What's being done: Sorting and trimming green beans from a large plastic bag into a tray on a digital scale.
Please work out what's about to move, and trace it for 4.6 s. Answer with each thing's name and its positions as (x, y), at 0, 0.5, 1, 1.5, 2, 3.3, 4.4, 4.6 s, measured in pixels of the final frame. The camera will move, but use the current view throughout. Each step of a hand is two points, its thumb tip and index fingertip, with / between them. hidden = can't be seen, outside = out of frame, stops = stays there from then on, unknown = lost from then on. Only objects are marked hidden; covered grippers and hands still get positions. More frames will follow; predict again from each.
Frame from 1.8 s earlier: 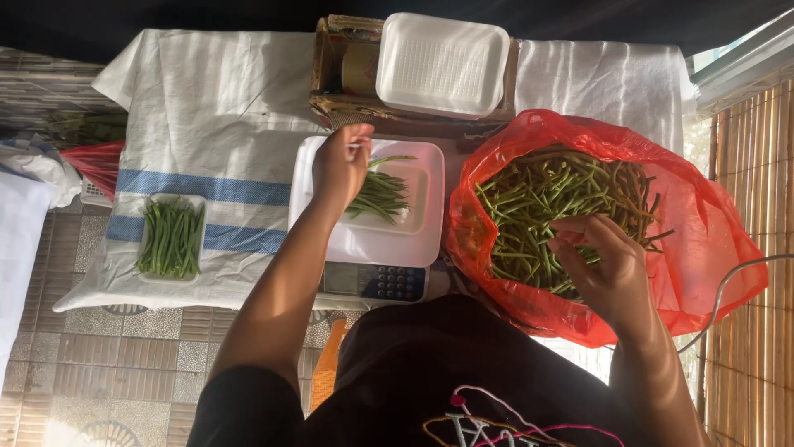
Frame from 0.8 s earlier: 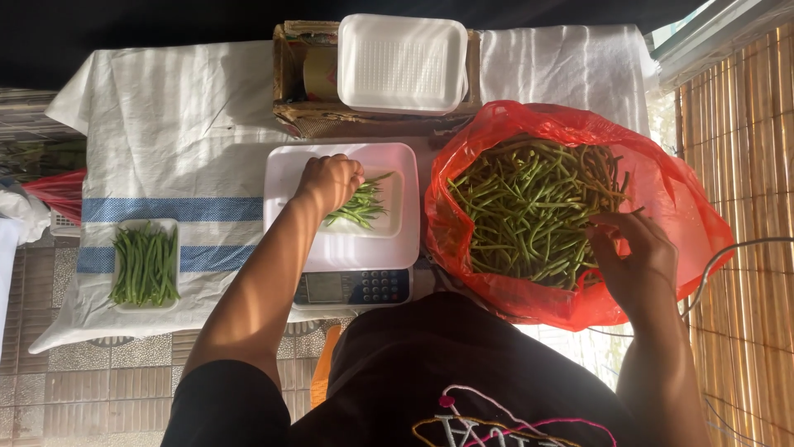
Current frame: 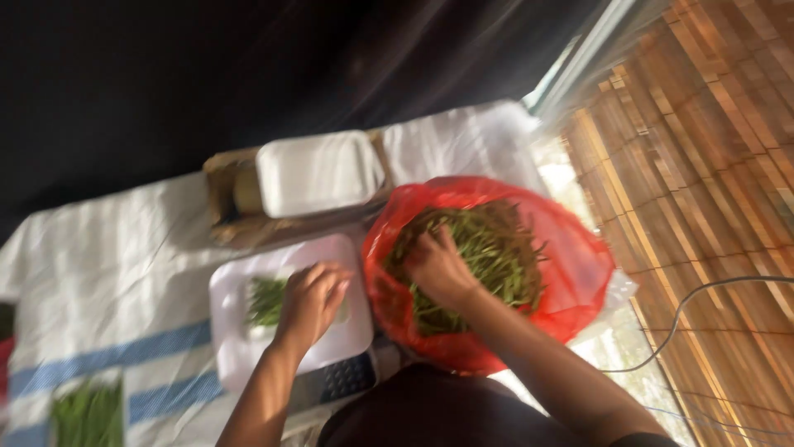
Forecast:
green bean: hidden hidden hidden (438, 272) (385, 283) (421, 276) (398, 268) (399, 268)
left hand: (346, 283)/(350, 276) (408, 286)/(415, 275) (397, 286)/(401, 278) (437, 282)/(438, 272) (385, 277)/(384, 261) (431, 292)/(432, 280) (414, 279)/(412, 266) (414, 281)/(409, 266)
right hand: (417, 260)/(417, 258) (479, 254)/(467, 257) (497, 254)/(491, 248) (451, 268)/(452, 266) (425, 267)/(426, 266) (449, 284)/(449, 287) (429, 302)/(436, 289) (436, 295)/(443, 283)

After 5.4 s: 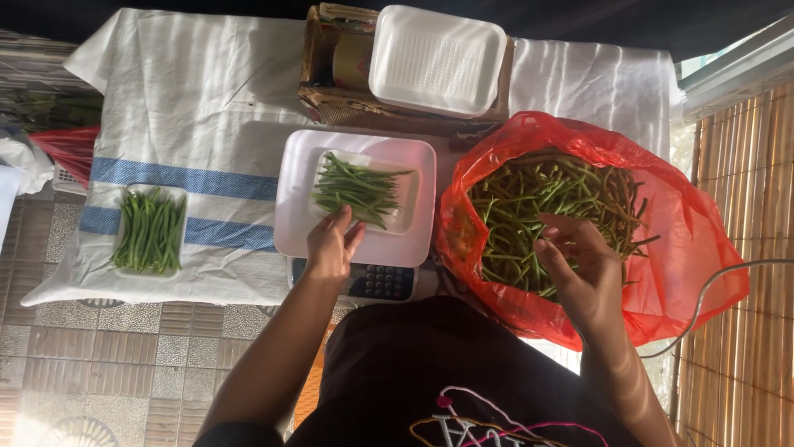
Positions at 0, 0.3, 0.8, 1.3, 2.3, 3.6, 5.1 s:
green bean: hidden hidden hidden hidden (481, 215) (488, 242) hidden
left hand: (349, 204)/(341, 211) (343, 209)/(335, 209) (352, 214)/(343, 209) (407, 226)/(405, 216) (471, 200)/(480, 196) (495, 222)/(497, 220) (356, 202)/(344, 197)
right hand: (535, 242)/(544, 216) (554, 236)/(562, 213) (531, 212)/(525, 207) (481, 210)/(482, 208) (586, 202)/(578, 191) (575, 196)/(576, 196) (602, 214)/(600, 202)

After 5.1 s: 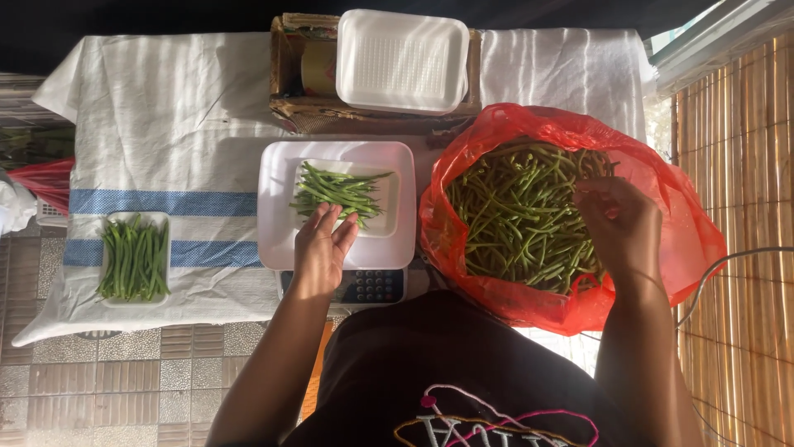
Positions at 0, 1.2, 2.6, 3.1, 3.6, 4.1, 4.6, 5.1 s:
small bunch of green beans: hidden (572, 176) (475, 238) (514, 208) (510, 214) (495, 224) (500, 235) (508, 228)
left hand: (336, 209)/(325, 205) (440, 227)/(442, 220) (480, 228)/(479, 215) (517, 207)/(517, 194) (510, 193)/(512, 193) (498, 204)/(499, 201) (509, 219)/(509, 210) (506, 216)/(506, 215)
right hand: (579, 198)/(577, 186) (581, 184)/(576, 173) (583, 190)/(585, 181) (574, 233)/(579, 229) (632, 232)/(635, 221) (575, 261)/(567, 257) (616, 243)/(616, 224) (562, 253)/(564, 251)

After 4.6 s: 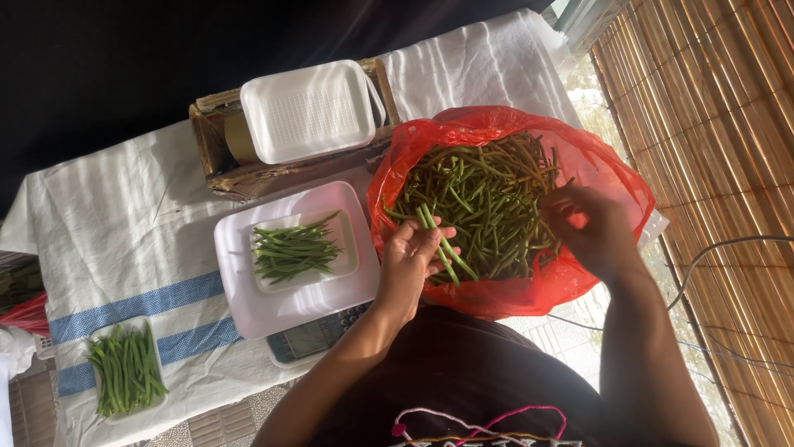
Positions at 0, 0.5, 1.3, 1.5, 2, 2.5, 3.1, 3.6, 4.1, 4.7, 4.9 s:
small bunch of green beans: (442, 245) (441, 237) (303, 282) (301, 278) (301, 278) (301, 278) hidden hidden hidden hidden hidden
left hand: (439, 229)/(441, 219) (431, 229)/(434, 228) (283, 283)/(285, 279) (288, 286)/(280, 283) (290, 290)/(295, 282) (293, 290)/(281, 286) (280, 285)/(271, 272) (410, 251)/(412, 238) (414, 258)/(418, 246) (423, 244)/(447, 243) (466, 273)/(460, 249)
right hand: (547, 218)/(541, 200) (491, 247)/(492, 245) (450, 259)/(444, 244) (455, 259)/(448, 247) (460, 259)/(454, 248) (456, 267)/(450, 255) (535, 222)/(529, 212) (506, 268)/(507, 257) (508, 231)/(507, 221) (536, 211)/(528, 206) (534, 209)/(524, 206)

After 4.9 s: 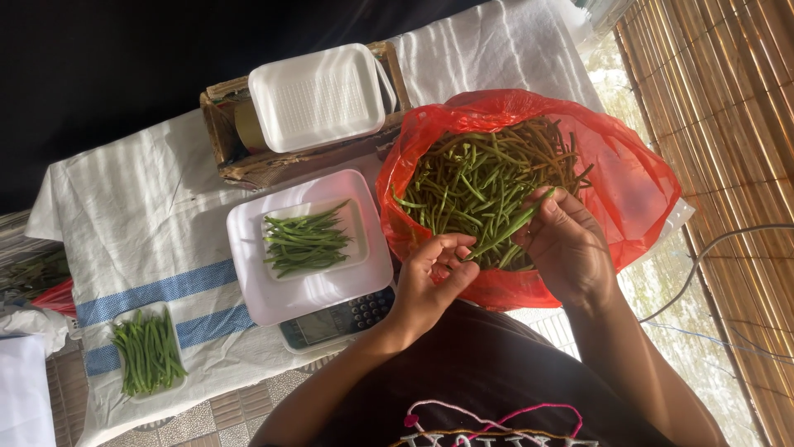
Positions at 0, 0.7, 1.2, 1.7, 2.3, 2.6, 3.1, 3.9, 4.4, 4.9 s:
green bean: (510, 227) (455, 226) (456, 244) (444, 238) (450, 238) (449, 249) (420, 236) (440, 258) (451, 265) (446, 249)
green bean: hidden hidden hidden hidden hidden hidden hidden (551, 183) (534, 189) (458, 236)
left hand: (476, 266)/(471, 241) (411, 208)/(420, 207) (454, 241)/(452, 231) (440, 237)/(441, 235) (453, 243)/(455, 233) (461, 251)/(462, 242) (417, 231)/(430, 223) (442, 233)/(450, 229) (452, 236)/(460, 231) (438, 224)/(447, 211)
right hand: (549, 200)/(539, 196) (486, 241)/(486, 236) (450, 252)/(455, 244) (453, 250)/(447, 241) (514, 221)/(509, 213) (455, 245)/(453, 233) (549, 228)/(544, 215) (539, 196)/(541, 190) (521, 195)/(528, 189) (464, 303)/(450, 291)

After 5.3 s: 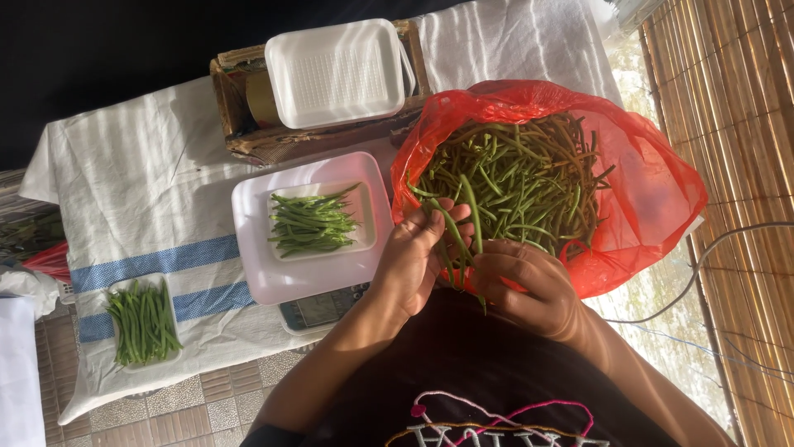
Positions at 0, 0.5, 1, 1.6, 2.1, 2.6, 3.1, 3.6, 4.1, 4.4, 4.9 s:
pile of trimmed green beans: (311, 222) (311, 222) (311, 222) (311, 222) (295, 233) (309, 220) (320, 214) stops
green bean: (454, 236) (437, 229) (369, 236) hidden hidden hidden hidden hidden hidden hidden hidden
green bean: (474, 217) (447, 223) (372, 228) hidden hidden hidden hidden hidden hidden hidden hidden
left hand: (439, 211)/(454, 201) (436, 208)/(447, 192) (363, 224)/(372, 214) (266, 293)/(258, 287) (291, 287)/(255, 278) (274, 256)/(278, 251) (279, 257)/(283, 250) (230, 297)/(227, 291) (243, 289)/(241, 281) (304, 232)/(301, 224) (490, 233)/(486, 219)
right hand: (476, 283)/(478, 289) (470, 281)/(462, 286) (370, 245)/(365, 232) (320, 208)/(329, 193) (297, 260)/(292, 198) (329, 246)/(306, 199) (340, 237)/(321, 194) (301, 221)/(290, 166) (361, 190)/(354, 142) (581, 147)/(586, 148) (559, 241)/(557, 241)

